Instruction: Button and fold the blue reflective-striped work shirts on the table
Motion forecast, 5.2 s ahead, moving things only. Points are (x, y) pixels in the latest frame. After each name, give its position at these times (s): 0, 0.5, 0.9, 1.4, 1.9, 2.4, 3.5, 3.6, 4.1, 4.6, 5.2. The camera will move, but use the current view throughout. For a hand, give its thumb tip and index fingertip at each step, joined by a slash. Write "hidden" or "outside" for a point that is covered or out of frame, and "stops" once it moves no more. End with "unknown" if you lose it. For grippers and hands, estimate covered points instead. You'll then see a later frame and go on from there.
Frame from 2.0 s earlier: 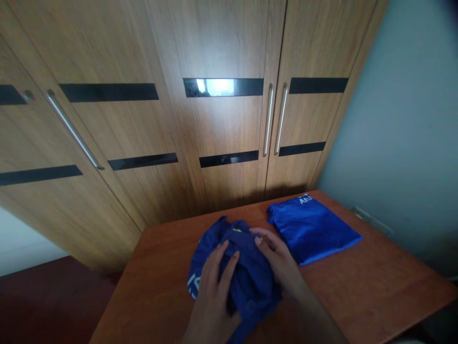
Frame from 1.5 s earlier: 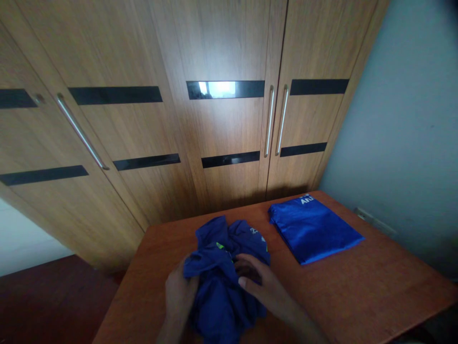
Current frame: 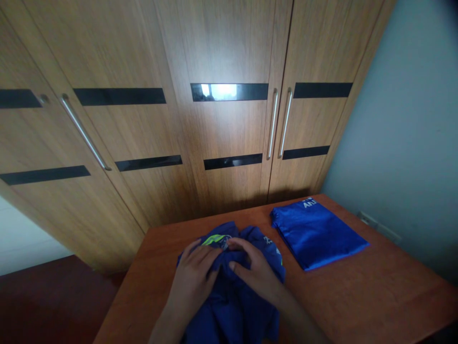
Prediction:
left hand: (214, 264)/(223, 250) (185, 267)/(186, 239) (191, 276)/(209, 249) (187, 262)/(187, 258) (175, 271)/(183, 264) (205, 278)/(198, 258) (188, 277)/(182, 260) (187, 278)/(180, 261) (182, 274)/(181, 270) (190, 266)/(188, 257) (193, 255)/(198, 243)
right hand: (234, 264)/(230, 240) (232, 268)/(224, 262) (221, 267)/(214, 263) (218, 250)/(206, 246) (244, 255)/(242, 250) (238, 245)/(236, 244) (272, 273)/(270, 260) (276, 276)/(274, 253) (294, 260)/(286, 250) (272, 253)/(272, 249) (270, 235)/(258, 224)

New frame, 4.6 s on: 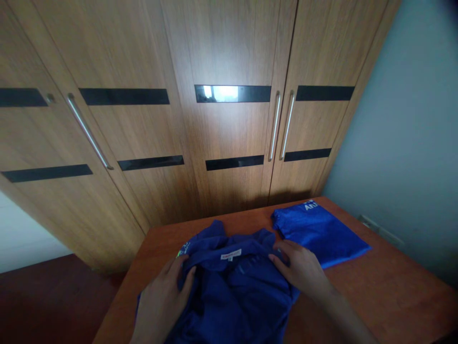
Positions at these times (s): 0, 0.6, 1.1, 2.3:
blue work shirt with reflective stripes: (225, 296) (224, 294) (230, 253) (226, 251)
left hand: (191, 267)/(189, 257) (194, 256)/(199, 243) (155, 137)/(160, 122) (207, 234)/(206, 217)
right hand: (273, 255)/(273, 251) (271, 236)/(259, 225) (290, 117)/(278, 111) (242, 229)/(236, 214)

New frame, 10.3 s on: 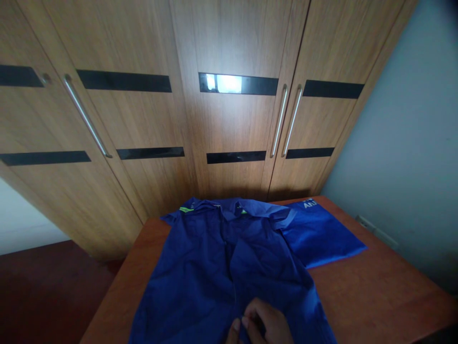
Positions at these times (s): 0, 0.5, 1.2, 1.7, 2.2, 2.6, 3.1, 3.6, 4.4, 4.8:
right hand: (245, 319)/(246, 327) (245, 325)/(248, 331) (235, 290)/(231, 284) (246, 295)/(237, 289) (244, 287)/(240, 286) (245, 283)/(242, 282) (240, 281)/(237, 277) (239, 277)/(235, 275) (241, 284)/(234, 283) (236, 278)/(237, 284)

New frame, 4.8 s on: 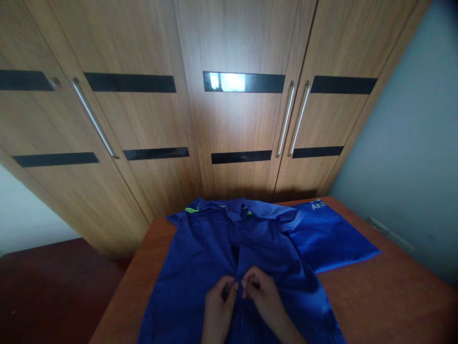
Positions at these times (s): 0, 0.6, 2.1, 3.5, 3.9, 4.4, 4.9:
left hand: (238, 283)/(242, 289) (238, 293)/(244, 297) (230, 240)/(232, 242) (229, 241)/(232, 245) (230, 243)/(233, 245) (231, 245)/(233, 247) (230, 249)/(232, 253)
right hand: (243, 281)/(244, 287) (253, 270)/(252, 278) (249, 240)/(248, 241) (236, 246)/(232, 240) (237, 244)/(231, 244) (238, 240)/(236, 239) (250, 258)/(241, 254)

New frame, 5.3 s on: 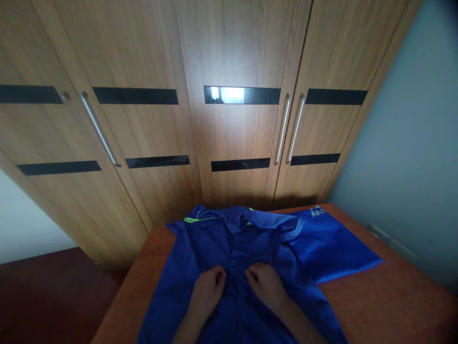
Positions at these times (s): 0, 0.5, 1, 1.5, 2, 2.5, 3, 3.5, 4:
blue work shirt with reflective stripes: (236, 275) (233, 272) (230, 272) (233, 269) (232, 268) (233, 269) (231, 267) stops
left hand: (223, 273)/(226, 280) (224, 240)/(229, 236) (226, 238)/(226, 238) (226, 227)/(224, 229) (227, 228)/(227, 227) (228, 232)/(229, 228) (228, 238)/(228, 234) stops
right hand: (250, 269)/(247, 276) (235, 239)/(233, 230) (230, 242)/(230, 233) (238, 236)/(235, 237) (234, 225)/(233, 223) (235, 227)/(232, 229) (233, 234)/(231, 232) (232, 239)/(231, 233) (229, 249)/(226, 233)

